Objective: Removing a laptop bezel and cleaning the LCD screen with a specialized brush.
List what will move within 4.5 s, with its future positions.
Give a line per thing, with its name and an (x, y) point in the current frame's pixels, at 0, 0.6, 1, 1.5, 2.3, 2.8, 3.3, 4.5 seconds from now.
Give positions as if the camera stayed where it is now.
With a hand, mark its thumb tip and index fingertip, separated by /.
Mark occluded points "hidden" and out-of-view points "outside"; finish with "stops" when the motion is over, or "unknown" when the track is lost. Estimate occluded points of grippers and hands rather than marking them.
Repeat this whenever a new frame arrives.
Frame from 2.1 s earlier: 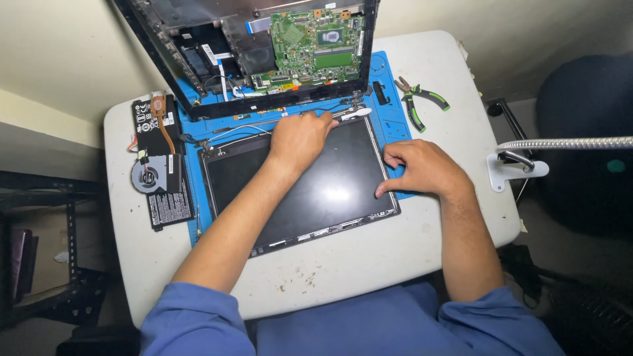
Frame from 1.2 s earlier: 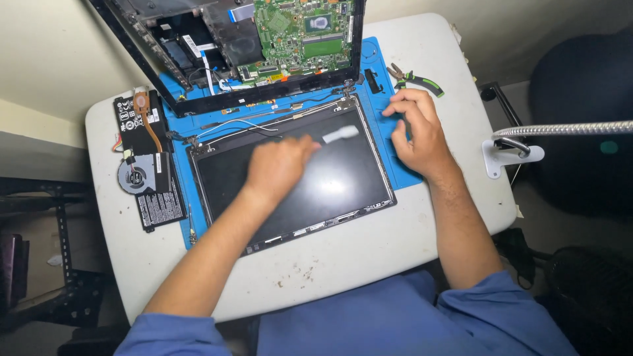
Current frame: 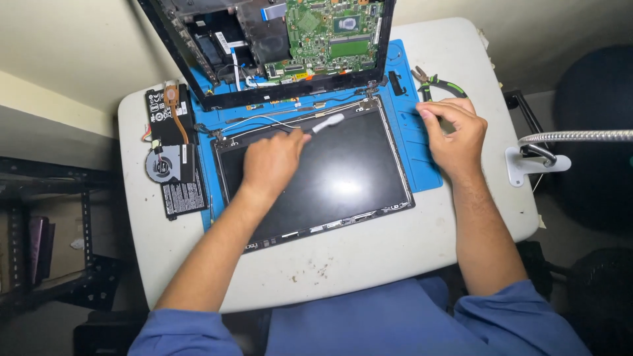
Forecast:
white and black toothbrush: (305, 134) (369, 197) (367, 194) (321, 159) (309, 196) (231, 165) (292, 131) (240, 163)
left hand: (313, 148)/(305, 151) (364, 188)/(360, 188) (361, 190)/(356, 191) (318, 166)/(315, 168) (305, 200)/(302, 201) (239, 170)/(232, 177) (295, 131)/(293, 131) (243, 163)/(234, 171)
right hand: (422, 108)/(418, 109) (466, 89)/(471, 93) (454, 92)/(458, 105) (454, 97)/(454, 130) (414, 113)/(413, 107) (404, 120)/(404, 117) (390, 131)/(391, 131) (383, 141)/(391, 140)

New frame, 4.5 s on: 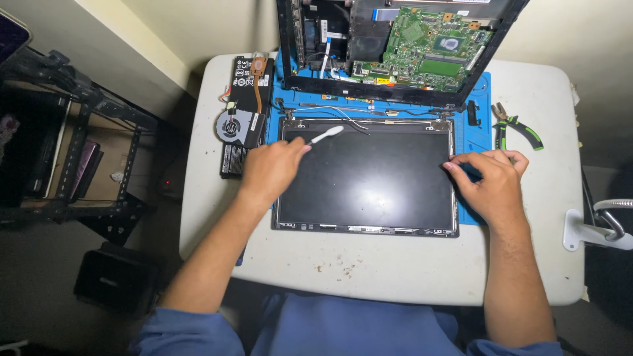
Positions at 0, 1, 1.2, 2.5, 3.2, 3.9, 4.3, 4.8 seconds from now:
white and black toothbrush: (304, 146) (345, 237) (286, 193) (319, 225) (429, 220) (428, 244) (426, 234) (419, 132)
left hand: (307, 148)/(295, 153) (338, 237)/(326, 244) (298, 205)/(287, 214) (321, 223)/(308, 230) (430, 217)/(418, 216) (427, 240)/(418, 237) (430, 233)/(418, 231) (421, 135)/(406, 139)
right hand: (446, 166)/(454, 168) (444, 162)/(451, 158) (450, 161)/(456, 157) (460, 159)/(464, 155) (459, 158)/(466, 154) (467, 157)/(473, 154) (466, 157)/(474, 153) (472, 155)/(477, 151)

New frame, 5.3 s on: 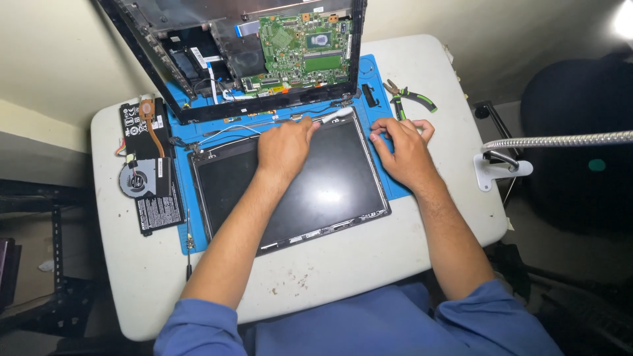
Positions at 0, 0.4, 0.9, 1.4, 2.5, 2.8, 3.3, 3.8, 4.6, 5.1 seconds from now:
white and black toothbrush: (314, 123) (325, 136) (336, 167) (344, 193) (306, 134) (301, 130) (287, 158) (183, 190) (254, 190) (190, 181)
left hand: (317, 126)/(309, 136) (327, 134)/(318, 144) (338, 164)/(328, 169) (342, 195)/(336, 198) (304, 139)/(294, 143) (303, 137)/(294, 141) (286, 163)/(278, 167) (188, 191)/(181, 204) (251, 190)/(244, 197) (194, 180)/(187, 190)
right hand: (373, 134)/(374, 129) (375, 132)/(374, 127) (380, 129)/(377, 124) (382, 128)/(377, 123) (368, 151)/(374, 127) (360, 163)/(367, 131) (359, 163)/(358, 131) stops

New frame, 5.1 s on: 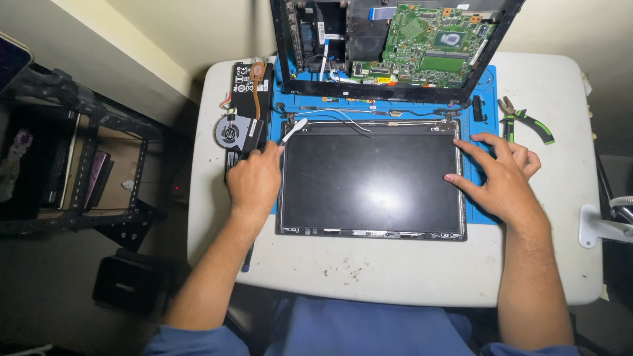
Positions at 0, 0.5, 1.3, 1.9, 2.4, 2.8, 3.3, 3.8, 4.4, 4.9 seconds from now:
white and black toothbrush: (278, 147) (262, 167) (257, 225) (259, 197) (261, 241) (335, 231) (423, 234) (423, 143) (413, 143) (374, 141)
left hand: (282, 148)/(272, 155) (265, 170)/(256, 182) (260, 232)/(250, 240) (262, 202)/(252, 212) (261, 247)/(247, 254) (339, 231)/(321, 238) (422, 235)/(409, 238) (425, 145)/(412, 147) (411, 142)/(400, 144) (374, 150)/(364, 150)
right hand: (447, 179)/(453, 144) (446, 179)/(454, 146) (447, 181)/(455, 148) (446, 180)/(455, 146) (447, 181)/(456, 148) (445, 179)/(455, 146) (445, 178)/(455, 145) (479, 155)/(482, 132) (454, 171)/(461, 146) (453, 171)/(460, 147)

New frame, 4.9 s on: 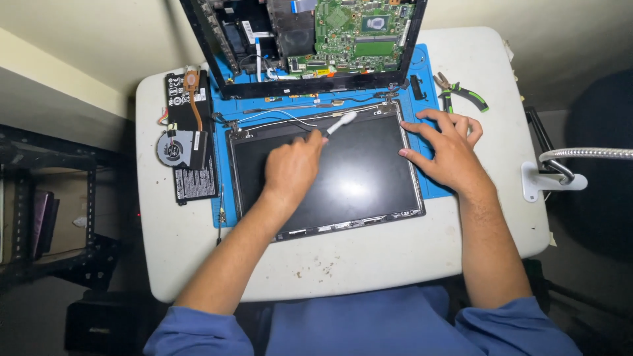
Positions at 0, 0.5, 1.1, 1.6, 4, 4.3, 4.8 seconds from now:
white and black toothbrush: (322, 135) (276, 162) (238, 176) (270, 215) (272, 152) (329, 178) (441, 126)
left hand: (323, 144)/(315, 145) (279, 170)/(271, 171) (250, 186)/(238, 194) (272, 220)/(259, 226) (270, 144)/(299, 164) (324, 202)/(330, 191) (239, 241)/(222, 240)
right hand: (403, 152)/(405, 128) (404, 152)/(405, 126) (399, 153)/(400, 128) (399, 153)/(401, 128) (306, 262)/(282, 255) (329, 191)/(325, 161) (437, 125)/(441, 122)

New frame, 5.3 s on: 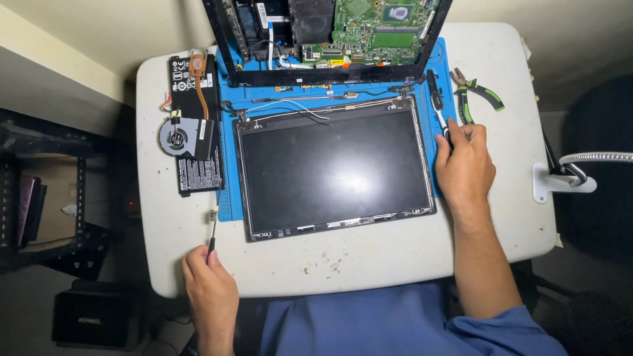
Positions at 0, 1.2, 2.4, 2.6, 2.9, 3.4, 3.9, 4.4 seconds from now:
precision screwdriver with blue cap: (213, 235) (214, 108) (228, 105) (235, 96) (245, 102) (255, 113) (256, 116) (257, 119)
left hand: (213, 255)/(208, 250) (195, 92)/(206, 95) (223, 90)/(231, 94) (239, 91)/(233, 77) (236, 89)/(234, 80) (256, 66)/(252, 87) (268, 67)/(264, 88) (264, 68)/(264, 91)
right hand: (441, 139)/(449, 121) (387, 156)/(390, 147) (388, 156)/(392, 146) (388, 156)/(393, 146) (389, 157)/(393, 147) (389, 158)/(394, 148) (388, 159)/(393, 150) (333, 218)/(336, 210)

